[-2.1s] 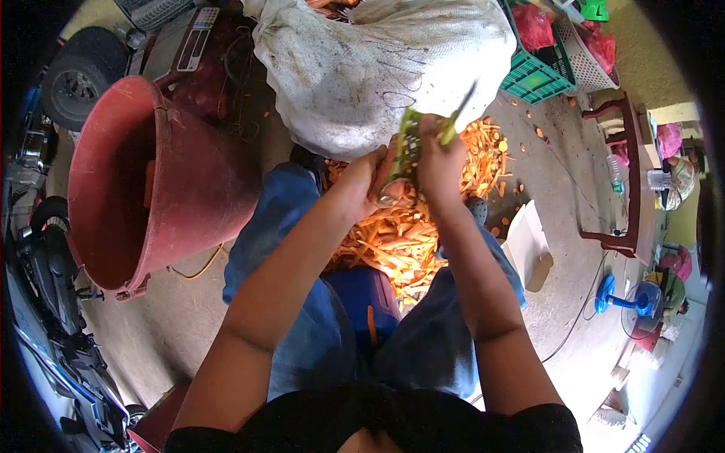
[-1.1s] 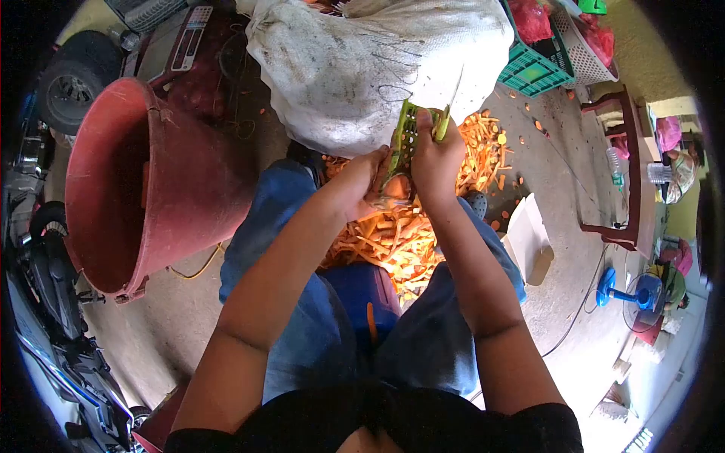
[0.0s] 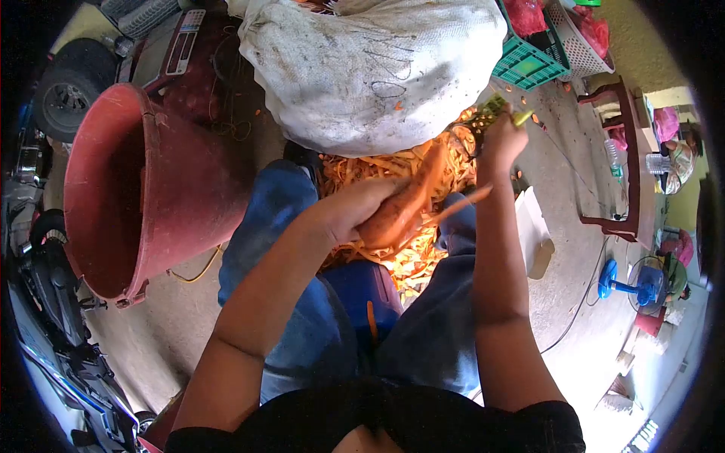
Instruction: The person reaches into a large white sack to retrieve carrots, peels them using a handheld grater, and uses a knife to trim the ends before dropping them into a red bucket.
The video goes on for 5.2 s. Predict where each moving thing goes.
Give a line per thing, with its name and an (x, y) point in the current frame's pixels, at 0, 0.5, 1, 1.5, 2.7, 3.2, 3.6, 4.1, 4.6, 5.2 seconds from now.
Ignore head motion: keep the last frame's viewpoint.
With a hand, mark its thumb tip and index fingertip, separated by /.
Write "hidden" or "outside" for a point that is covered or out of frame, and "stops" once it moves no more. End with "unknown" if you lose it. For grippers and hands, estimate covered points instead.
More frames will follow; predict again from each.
large orange carrot: (408, 204) (385, 183) (408, 197) (371, 161) (399, 194) (385, 169) (378, 189) (404, 201) (390, 175) (384, 184)
green handheld grater: (480, 122) (391, 145) (464, 121) (435, 122) (460, 113) (453, 112) (383, 151) (439, 126) (469, 115) (394, 148)
knife with yellow-green handle: (524, 116) (441, 104) (511, 109) (493, 94) (507, 110) (504, 109) (434, 115) (481, 105) (523, 104) (435, 119)
left hand: (407, 176)/(420, 201) (381, 146)/(403, 148) (407, 169)/(422, 186) (367, 137)/(386, 153) (393, 166)/(411, 181) (375, 145)/(396, 160) (367, 144)/(391, 146) (393, 173)/(410, 186) (383, 152)/(397, 165) (373, 147)/(397, 153)
right hand: (507, 107)/(497, 115) (407, 111)/(401, 117) (492, 100)/(482, 112) (458, 94)/(446, 105) (492, 94)/(484, 102) (477, 94)/(466, 104) (405, 115)/(401, 121) (465, 98)/(464, 108) (493, 95)/(482, 103) (416, 114)/(412, 122)

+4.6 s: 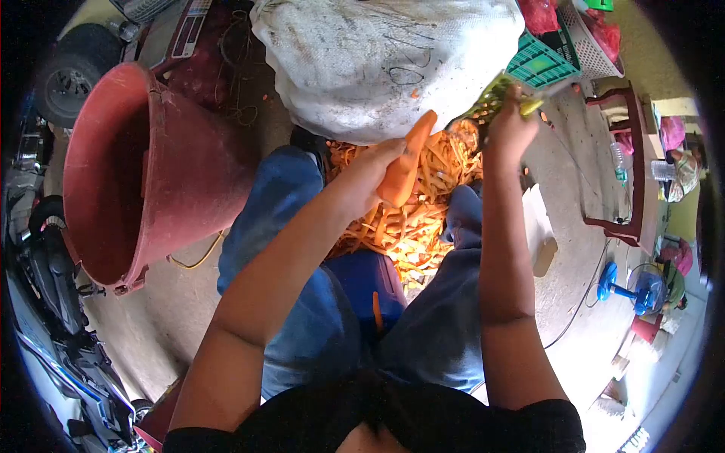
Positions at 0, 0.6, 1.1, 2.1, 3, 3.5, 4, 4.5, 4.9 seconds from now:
large orange carrot: (406, 162) (399, 172) (397, 175) (387, 144) (402, 175) (392, 174) (400, 179) (411, 191) (386, 155)
green handheld grater: (487, 106) (412, 134) (418, 131) (428, 113) (504, 102) (402, 136) (411, 133) (501, 109) (465, 100)
knife with yellow-green handle: (542, 100) (455, 108) (459, 109) (494, 87) (551, 106) (457, 100) (451, 105) (546, 108) (521, 92)
left hand: (401, 139)/(413, 153) (389, 133)/(413, 140) (395, 143)/(416, 154) (374, 121)/(399, 136) (394, 149)/(412, 177) (382, 138)/(405, 137) (393, 137)/(417, 148) (400, 162)/(419, 192) (375, 131)/(399, 148)
right hand: (512, 88)/(501, 96) (436, 102)/(432, 109) (441, 100)/(440, 109) (453, 84)/(443, 90) (533, 89)/(518, 95) (424, 101)/(420, 104) (432, 100)/(433, 110) (534, 95)/(524, 103) (490, 76)/(478, 83)

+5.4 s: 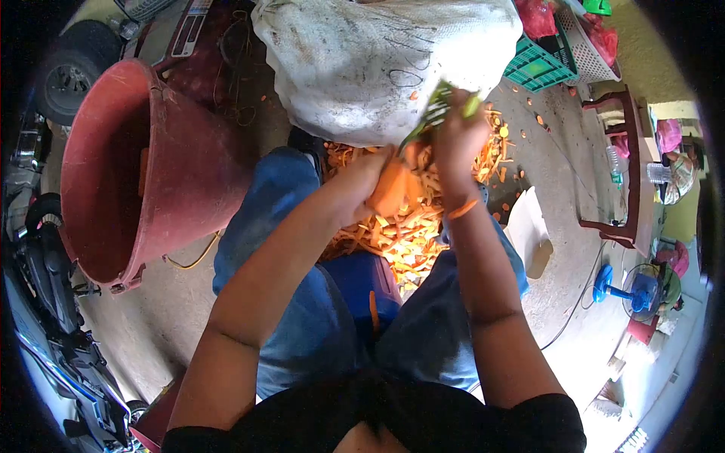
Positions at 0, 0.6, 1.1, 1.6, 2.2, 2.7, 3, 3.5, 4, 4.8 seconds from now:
large orange carrot: (394, 183) (384, 174) (407, 178) (379, 154) (384, 170) (394, 180) (379, 166) (402, 208) (377, 132) (398, 126)
green handheld grater: (432, 116) (394, 135) (460, 111) (458, 109) (413, 127) (474, 106) (422, 120) (478, 111) (418, 167) (406, 168)
knife with yellow-green handle: (473, 102) (449, 99) (506, 98) (516, 97) (465, 99) (526, 101) (485, 93) (516, 106) (408, 121) (428, 92)
left hand: (389, 147)/(409, 166) (372, 133)/(397, 139) (398, 147)/(422, 169) (367, 128)/(391, 147) (386, 133)/(407, 148) (400, 147)/(410, 162) (376, 134)/(395, 148) (407, 164)/(420, 193) (393, 139)/(379, 139) (395, 140)/(392, 113)
right hand: (457, 92)/(455, 98) (417, 100)/(414, 106) (488, 88)/(483, 95) (483, 88)/(472, 98) (440, 96)/(436, 100) (503, 87)/(493, 90) (446, 91)/(437, 95) (505, 94)/(494, 105) (408, 138)/(415, 140) (400, 120)/(391, 120)

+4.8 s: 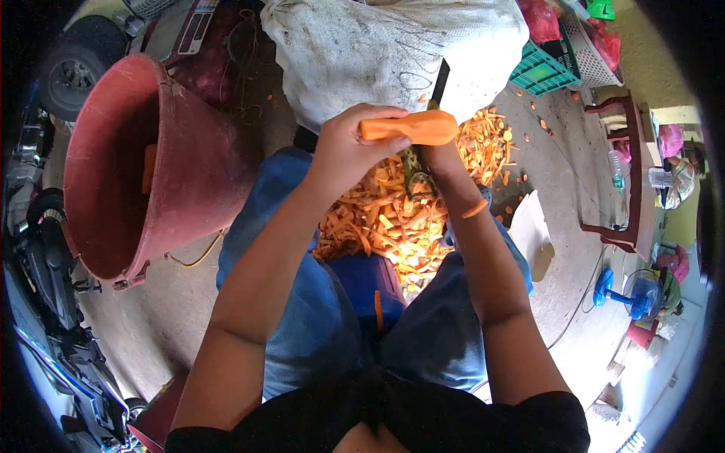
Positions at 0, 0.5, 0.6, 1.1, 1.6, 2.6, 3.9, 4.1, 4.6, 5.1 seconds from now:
large orange carrot: (410, 128) (400, 139) (396, 132) (389, 130) (393, 139) (85, 126) hidden hidden hidden hidden
large orange carrot: hidden hidden hidden hidden hidden hidden hidden hidden outside (376, 171)
green handheld grater: (415, 170) (417, 172) (420, 168) (418, 176) (419, 176) (454, 170) (450, 221) (445, 225) (437, 210) (439, 171)
knife with yellow-green handle: (437, 95) (422, 118) (423, 119) (415, 132) (420, 136) (450, 120) (399, 163) (397, 170) (395, 158) (434, 130)
left hand: (407, 142)/(405, 115) (398, 162)/(392, 134) (394, 157)/(389, 133) (401, 147)/(382, 125) (401, 159)/(395, 134) (103, 118)/(69, 118) (372, 11)/(368, 12) (370, 5)/(361, 6) outside (330, 132)/(370, 136)
right hand: (410, 122)/(401, 122) (411, 129)/(415, 126) (416, 132)/(422, 128) (414, 148)/(424, 148) (424, 153)/(426, 150) (456, 139)/(462, 140) (430, 180)/(427, 171) (428, 186)/(423, 177) (427, 174)/(423, 165) (440, 148)/(445, 147)

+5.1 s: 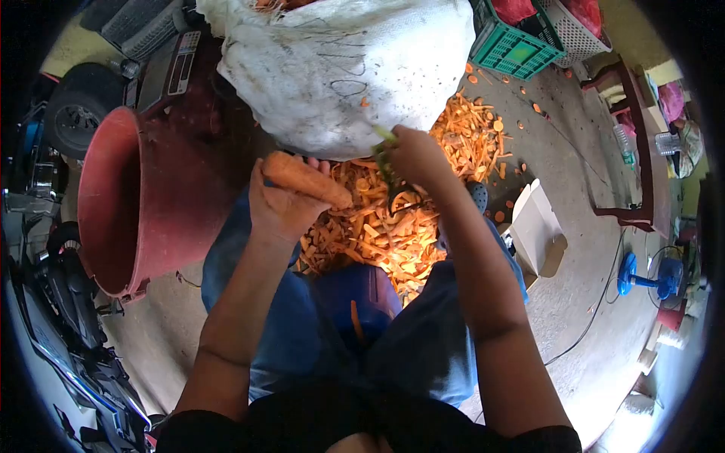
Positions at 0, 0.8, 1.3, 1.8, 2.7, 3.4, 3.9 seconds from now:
large orange carrot: (307, 181) (350, 183) (351, 181) (344, 187) (337, 196) (338, 185) (362, 230)
green handheld grater: (392, 171) (360, 155) (361, 158) (379, 140) (337, 160) (389, 131) (416, 115)
knife with yellow-green handle: (379, 130) (404, 110) (395, 111) (430, 101) (373, 109) (440, 92) (453, 95)
left hand: (259, 154)/(295, 150) (340, 167)/(359, 162) (336, 164)/(359, 161) (338, 168)/(358, 171) (329, 163)/(352, 170) (329, 162)/(352, 179) (356, 202)/(376, 222)
right hand: (387, 148)/(396, 146) (373, 119)/(371, 124) (375, 123)/(378, 134) (397, 108)/(391, 123) (346, 122)/(352, 128) (404, 100)/(401, 108) (433, 95)/(433, 107)

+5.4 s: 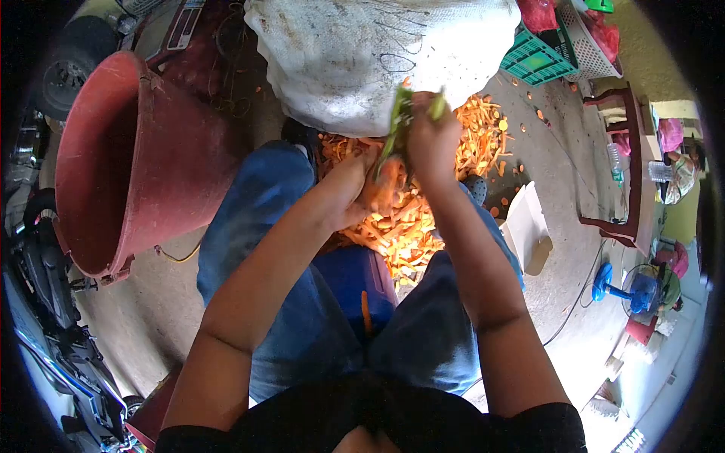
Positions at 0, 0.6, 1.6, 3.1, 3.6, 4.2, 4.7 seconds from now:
large orange carrot: (384, 181) (359, 138) (363, 163) (365, 142) (369, 144) stops
green handheld grater: (397, 130) (388, 121) (462, 104) (415, 116) (411, 117) (412, 112) (414, 104)
knife with yellow-green handle: (438, 103) (438, 89) (514, 89) (462, 91) (453, 89) (472, 73) (478, 76)
left hand: (375, 148)/(396, 161) (348, 127)/(369, 130) (348, 137)/(373, 163) (358, 120)/(381, 137) (360, 122)/(387, 139) (359, 122)/(382, 127) (360, 123)/(385, 126)
right hand: (422, 97)/(417, 104) (412, 89)/(406, 96) (488, 86)/(474, 95) (430, 87)/(409, 90) (425, 86)/(409, 102) (432, 77)/(425, 81) (437, 78)/(426, 80)

